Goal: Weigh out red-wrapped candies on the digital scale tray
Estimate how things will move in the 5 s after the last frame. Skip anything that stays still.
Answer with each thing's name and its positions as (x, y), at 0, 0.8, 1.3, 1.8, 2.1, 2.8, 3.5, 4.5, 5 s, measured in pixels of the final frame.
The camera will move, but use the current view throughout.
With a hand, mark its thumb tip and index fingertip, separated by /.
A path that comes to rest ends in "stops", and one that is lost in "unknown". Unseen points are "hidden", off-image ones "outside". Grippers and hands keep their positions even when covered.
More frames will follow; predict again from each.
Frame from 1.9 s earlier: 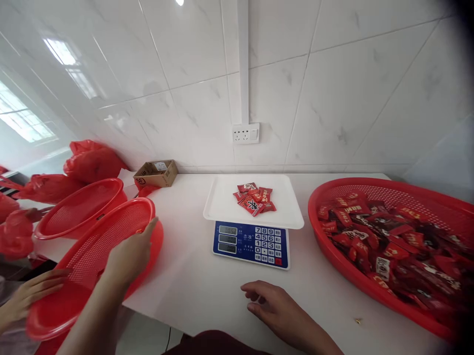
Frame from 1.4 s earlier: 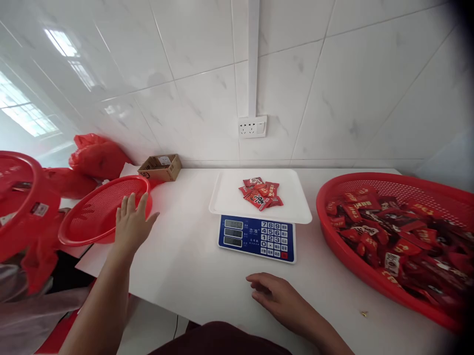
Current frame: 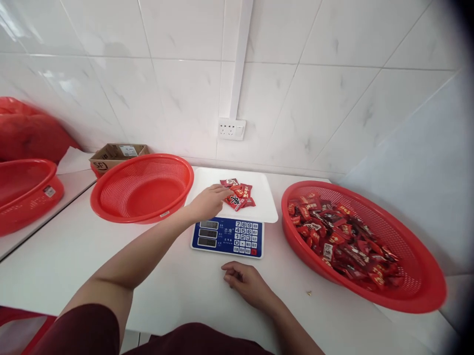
dark red candy with white label: (235, 201) (142, 187) (123, 196) stops
small red candy: hidden (220, 190) (221, 191) (171, 193) (132, 194) (132, 194) (132, 194) (132, 194) hidden
red wrapped candy: hidden (232, 189) (232, 189) (232, 189) (234, 194) (193, 195) (139, 195) stops
orange-red wrapped candy: hidden (247, 191) (247, 191) (247, 191) (247, 191) (237, 190) (230, 191) hidden hidden
dark red candy with white label: (230, 182) (230, 182) (230, 182) (230, 182) (230, 182) (230, 182) (230, 182) (188, 167) (180, 176)
left hand: (220, 201)/(233, 194) (177, 200)/(176, 195) (219, 195)/(220, 190) (184, 181)/(188, 176) (232, 205)/(236, 198) (177, 186)/(178, 182) (207, 200)/(212, 196) (173, 203)/(171, 194) (174, 204)/(171, 195)
right hand: (226, 276)/(220, 271) (226, 274)/(221, 271) (227, 273)/(221, 269) (229, 271)/(222, 268) (247, 210)/(240, 202) (232, 191)/(231, 188) (231, 193)/(229, 192) (206, 176)/(206, 159) (205, 176)/(206, 166)

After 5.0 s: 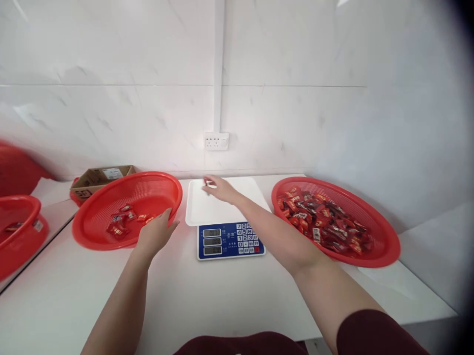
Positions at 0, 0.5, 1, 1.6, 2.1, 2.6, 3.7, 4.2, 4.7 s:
dark red candy with white label: (174, 192) (168, 201) stops
handful of red candies: hidden hidden hidden (313, 198) (282, 190) (236, 195) (221, 205) stops
left hand: (175, 220)/(169, 211) (182, 217)/(176, 199) (244, 235)/(242, 223) (247, 242)/(246, 232) (262, 258)/(265, 248) (275, 299)/(277, 299) (268, 297)/(273, 295) stops
right hand: (201, 188)/(200, 178) (265, 206)/(262, 188) (300, 219)/(293, 212) (314, 202)/(311, 195) (285, 187)/(285, 186) (232, 185)/(231, 182) (223, 185)/(221, 182) (258, 183)/(254, 178) (298, 220)/(296, 217)

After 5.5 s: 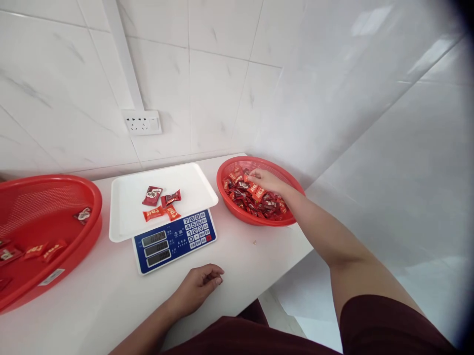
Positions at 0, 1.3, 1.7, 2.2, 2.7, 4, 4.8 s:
orange-red wrapped candy: (253, 187) (177, 182) (174, 190) (174, 190) (173, 190) (162, 215) (132, 220)
left hand: (221, 279)/(225, 276) (221, 283)/(225, 278) (222, 284)/(225, 278) (221, 282)/(225, 277) (222, 283)/(226, 278) (170, 218)/(169, 212) (127, 221)/(132, 221)
right hand: (248, 178)/(249, 180) (175, 185)/(169, 176) (182, 185)/(176, 182) (183, 184)/(181, 183) (180, 194)/(176, 190) (171, 218)/(179, 228) (163, 220)/(157, 219)

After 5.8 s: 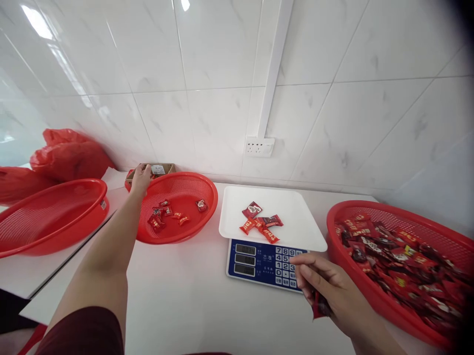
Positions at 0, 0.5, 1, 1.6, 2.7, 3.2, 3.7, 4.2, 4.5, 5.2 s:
dark red wrapped candies: (320, 306) (287, 255) (295, 256) (272, 209) (272, 212) (272, 212) (272, 212) (272, 212) (272, 212) hidden
left hand: (151, 165)/(153, 163) (302, 275)/(298, 249) (300, 273)/(293, 248) (266, 210)/(269, 206) (263, 228)/(275, 222) (274, 240)/(273, 233) (274, 311)/(274, 307) (277, 332)/(280, 337) (275, 335)/(280, 339) (284, 322)/(282, 320)
right hand: (297, 263)/(289, 263) (303, 232)/(298, 229) (302, 262)/(296, 258) (320, 266)/(312, 264) (332, 278)/(322, 275) (334, 283)/(323, 280) (320, 304)/(312, 299) (278, 318)/(271, 317) (276, 311)/(272, 313) (428, 306)/(405, 278)

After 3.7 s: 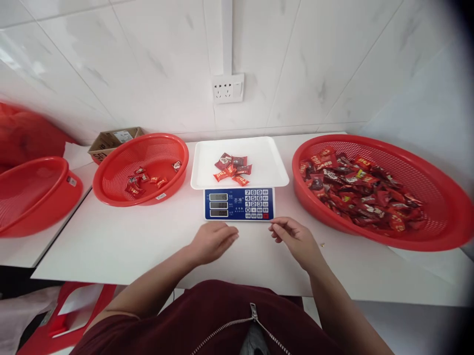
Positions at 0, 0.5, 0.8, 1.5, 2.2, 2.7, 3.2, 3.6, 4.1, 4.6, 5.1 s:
small red and white candy: hidden hidden hidden hidden hidden (378, 169) (360, 174) (360, 163) (249, 164) (245, 169) (245, 169)
left hand: (234, 235)/(236, 234) (242, 249)/(245, 252) (241, 251)/(245, 253) (246, 242)/(247, 241) (245, 238)/(246, 237) (245, 238)/(246, 238) (245, 239)/(246, 238) (243, 240)/(247, 240) stops
right hand: (273, 224)/(269, 223) (243, 240)/(238, 241) (242, 236)/(240, 238) (355, 209)/(345, 194) (358, 164)/(355, 165) (358, 171)/(362, 158) (359, 160)/(354, 158) (346, 159)/(348, 162) (249, 165)/(249, 161) (265, 163)/(262, 157) (271, 213)/(267, 210)

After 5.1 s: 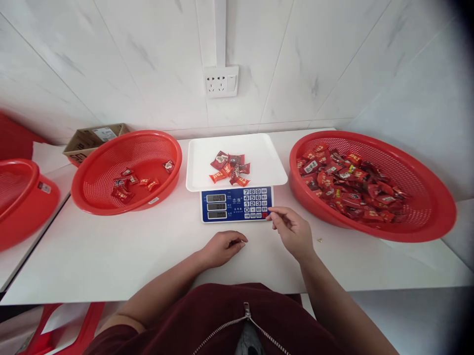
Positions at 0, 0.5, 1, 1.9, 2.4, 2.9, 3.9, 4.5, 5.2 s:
red plastic basket: (21, 199) (21, 199) (21, 199) (21, 199) (21, 199) (21, 199) (21, 199) (21, 199) (77, 202)
orange-red wrapped candy: hidden outside outside outside outside (188, 208) (285, 229) hidden hidden
left hand: (244, 245)/(249, 244) (226, 191)/(223, 187) (234, 177)/(230, 176) (227, 175)/(226, 173) (181, 202)/(184, 196) (187, 209)/(188, 209) (263, 223)/(261, 215) (238, 217)/(239, 218) (145, 203)/(140, 196)
right hand: (273, 214)/(268, 211) (252, 234)/(245, 232) (257, 234)/(249, 233) (255, 235)/(247, 233) (255, 234)/(248, 231) (253, 235)/(246, 233) (279, 218)/(273, 226) (307, 203)/(294, 197) (264, 233)/(254, 228)

